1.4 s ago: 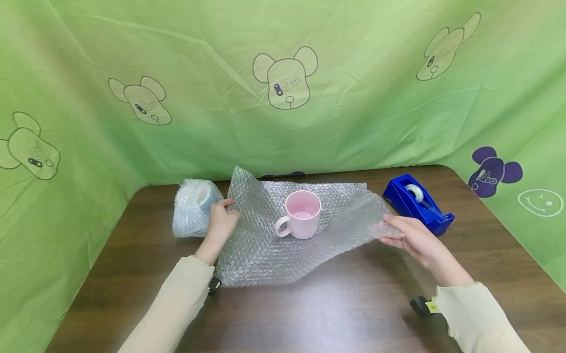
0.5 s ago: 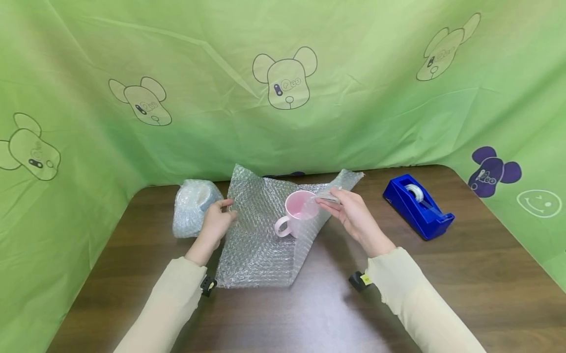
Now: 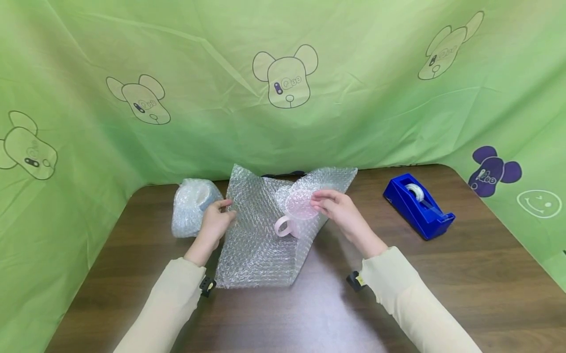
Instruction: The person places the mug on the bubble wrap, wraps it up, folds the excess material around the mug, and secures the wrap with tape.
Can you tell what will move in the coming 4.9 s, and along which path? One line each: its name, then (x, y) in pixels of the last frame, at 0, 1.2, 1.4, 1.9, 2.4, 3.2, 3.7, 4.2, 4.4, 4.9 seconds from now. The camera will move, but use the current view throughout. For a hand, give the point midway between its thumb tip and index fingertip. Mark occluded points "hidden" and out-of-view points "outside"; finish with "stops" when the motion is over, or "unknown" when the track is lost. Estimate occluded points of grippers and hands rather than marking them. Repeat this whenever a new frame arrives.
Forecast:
bubble wrap sheet: (278, 227) (277, 228) (277, 227) (277, 226) (279, 227) (284, 230) (288, 231) stops
left hand: (236, 207) (248, 193) (248, 192) (252, 193) (258, 194) (280, 200) (293, 205) (304, 203) (303, 203) (300, 198)
right hand: (322, 198) (311, 217) (312, 218) (318, 225) (319, 225) (320, 224) (319, 224) (325, 229) stops

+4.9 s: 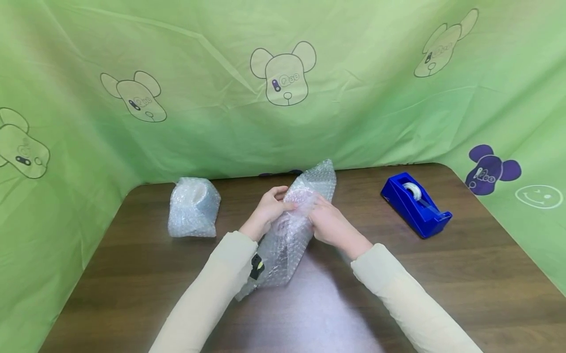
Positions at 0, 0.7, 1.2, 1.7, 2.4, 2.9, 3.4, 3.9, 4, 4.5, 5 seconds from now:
right hand: (323, 227) (322, 226) (318, 224) (316, 220) (315, 221) (343, 191) (335, 193) (329, 190) (329, 189) (332, 180) (327, 185)

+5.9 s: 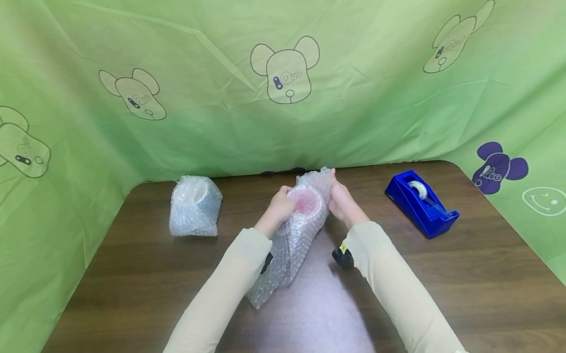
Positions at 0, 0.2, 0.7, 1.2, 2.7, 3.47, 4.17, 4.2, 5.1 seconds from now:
left hand: (299, 199) (299, 199) (299, 197) (299, 198) (277, 235) (278, 230) (281, 228) (281, 227) (290, 214)
right hand: (331, 168) (320, 173) (312, 179) stops

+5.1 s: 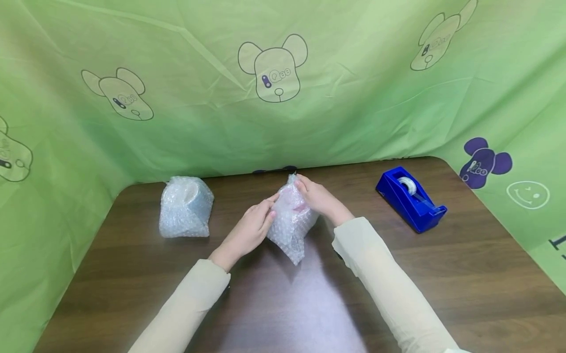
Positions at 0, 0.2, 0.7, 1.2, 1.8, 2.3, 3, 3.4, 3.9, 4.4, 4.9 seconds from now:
left hand: (281, 214) (282, 211) (285, 206) (289, 198) (296, 188) (297, 190) (296, 194) (295, 198) (295, 200) (296, 201) (296, 207)

